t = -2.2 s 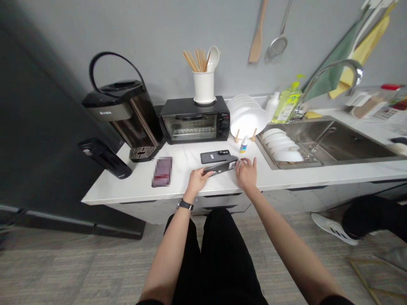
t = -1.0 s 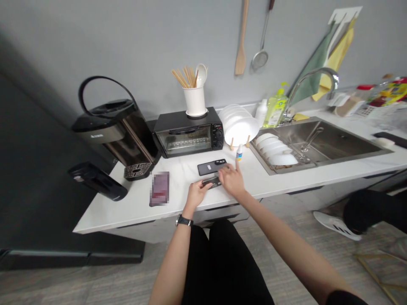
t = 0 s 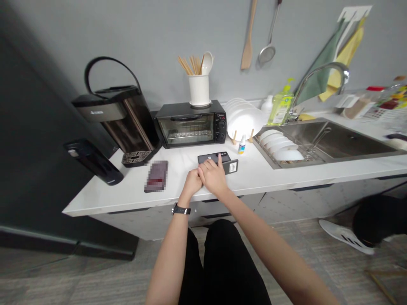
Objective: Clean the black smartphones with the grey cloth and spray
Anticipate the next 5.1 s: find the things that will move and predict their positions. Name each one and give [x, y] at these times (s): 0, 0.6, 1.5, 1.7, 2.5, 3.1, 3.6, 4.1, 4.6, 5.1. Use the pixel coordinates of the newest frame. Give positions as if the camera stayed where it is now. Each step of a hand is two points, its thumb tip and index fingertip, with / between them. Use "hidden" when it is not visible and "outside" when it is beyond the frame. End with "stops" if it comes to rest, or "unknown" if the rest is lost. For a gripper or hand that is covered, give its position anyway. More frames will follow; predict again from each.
black smartphone: [226, 168] [212, 171] [223, 167] [217, 172] [215, 171] [210, 172] [215, 171] [216, 170] [213, 171] [210, 171]
grey cloth: hidden hidden hidden [235, 157] [222, 162] [212, 166] hidden hidden hidden [210, 168]
right hand: [202, 167]/[201, 170] [214, 163]/[213, 167] [201, 168]/[200, 171] [224, 162]/[222, 166] [223, 161]/[220, 164] [211, 163]/[209, 167] [222, 161]/[220, 167] [226, 160]/[224, 165] [218, 161]/[217, 167] [210, 164]/[210, 169]

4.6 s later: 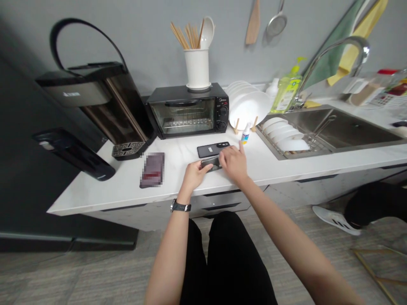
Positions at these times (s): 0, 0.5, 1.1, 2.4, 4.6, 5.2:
black smartphone: [215, 164] [212, 163] [213, 161] [216, 153] [212, 156] [208, 168]
grey cloth: hidden [212, 160] hidden [220, 144] [215, 146] [210, 164]
left hand: [212, 165]/[209, 169] [208, 166]/[207, 172] [210, 166]/[208, 165] [220, 162]/[220, 162] [219, 162]/[218, 163] [215, 167]/[215, 168]
right hand: [220, 153]/[219, 159] [212, 155]/[211, 161] [215, 153]/[216, 159] [207, 149]/[211, 142] [205, 148]/[214, 145] [207, 160]/[207, 164]

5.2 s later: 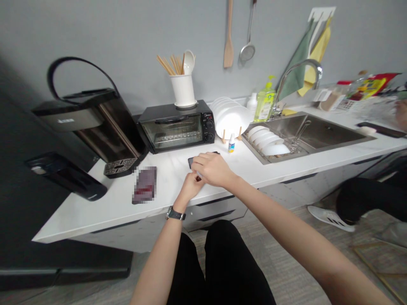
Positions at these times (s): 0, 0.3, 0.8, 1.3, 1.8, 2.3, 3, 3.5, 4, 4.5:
black smartphone: [199, 177] [210, 176] [207, 179] [208, 179] [210, 177] [211, 177] [208, 179] [207, 178] [211, 177] [211, 177]
grey cloth: [198, 174] [220, 175] [223, 170] [214, 173] [206, 177] [199, 175] [214, 175] [209, 177] [204, 176] [196, 177]
left hand: [206, 176]/[206, 177] [207, 181]/[212, 172] [202, 188]/[198, 167] [201, 189]/[195, 165] [199, 188]/[194, 164] [197, 187]/[192, 165] [201, 189]/[191, 162] [201, 189]/[190, 161] [199, 189]/[191, 162] [196, 189]/[192, 163]
right hand: [195, 170]/[196, 173] [222, 176]/[215, 174] [221, 176]/[219, 171] [216, 189]/[211, 179] [205, 195]/[200, 182] [192, 200]/[193, 183] [213, 187]/[210, 178] [209, 193]/[205, 182] [201, 195]/[198, 184] [192, 199]/[191, 185]

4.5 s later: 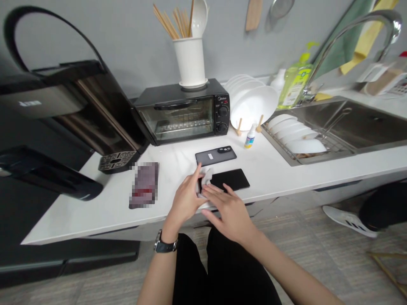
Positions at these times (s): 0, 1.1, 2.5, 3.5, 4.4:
grey cloth: [207, 181] [215, 180] [215, 179] [213, 181] [205, 179]
right hand: [201, 212]/[200, 192] [212, 205]/[209, 190] [209, 209]/[207, 187] [211, 202]/[210, 184] [194, 217]/[197, 189]

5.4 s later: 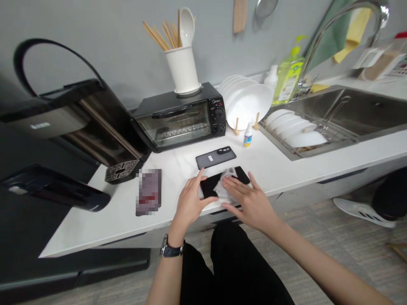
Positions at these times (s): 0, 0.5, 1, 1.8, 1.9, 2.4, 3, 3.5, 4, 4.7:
black smartphone: [222, 183] [222, 182] [224, 181] [226, 187] [227, 188] [223, 178] [214, 181] [219, 180] [217, 181] [213, 182]
translucent black phone case: [216, 157] [216, 157] [216, 157] [209, 155] [213, 163] [200, 185] hidden hidden hidden hidden
grey cloth: [226, 183] [247, 173] [252, 164] [258, 160] [258, 160] [258, 160] [258, 160] [258, 160] [256, 167] [228, 179]
left hand: [213, 196]/[204, 167] [214, 195]/[205, 168] [212, 196]/[206, 170] [196, 155]/[200, 156] [200, 159]/[203, 161] [207, 198]/[195, 165] [204, 193]/[198, 167] [203, 193]/[196, 168] [204, 195]/[196, 169] [205, 196]/[195, 166]
right hand: [219, 205]/[217, 184] [235, 189]/[239, 169] [245, 184]/[246, 165] [232, 196]/[226, 173] [234, 197]/[228, 173] [230, 185]/[226, 170] [217, 184]/[212, 172] [236, 178]/[227, 168] [263, 163]/[255, 160] [231, 187]/[227, 167]

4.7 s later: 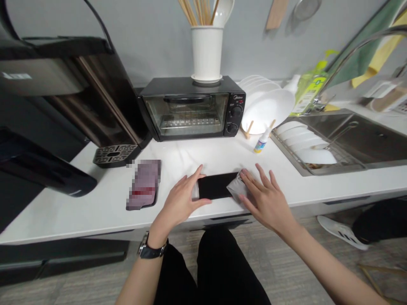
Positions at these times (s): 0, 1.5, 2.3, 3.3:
black smartphone: [219, 186] [227, 183] [260, 178] [260, 178]
grey cloth: [238, 186] [204, 190] [225, 184] [205, 188]
right hand: [239, 194]/[238, 172] [203, 222]/[205, 195] [229, 215]/[229, 191] [204, 226]/[205, 193]

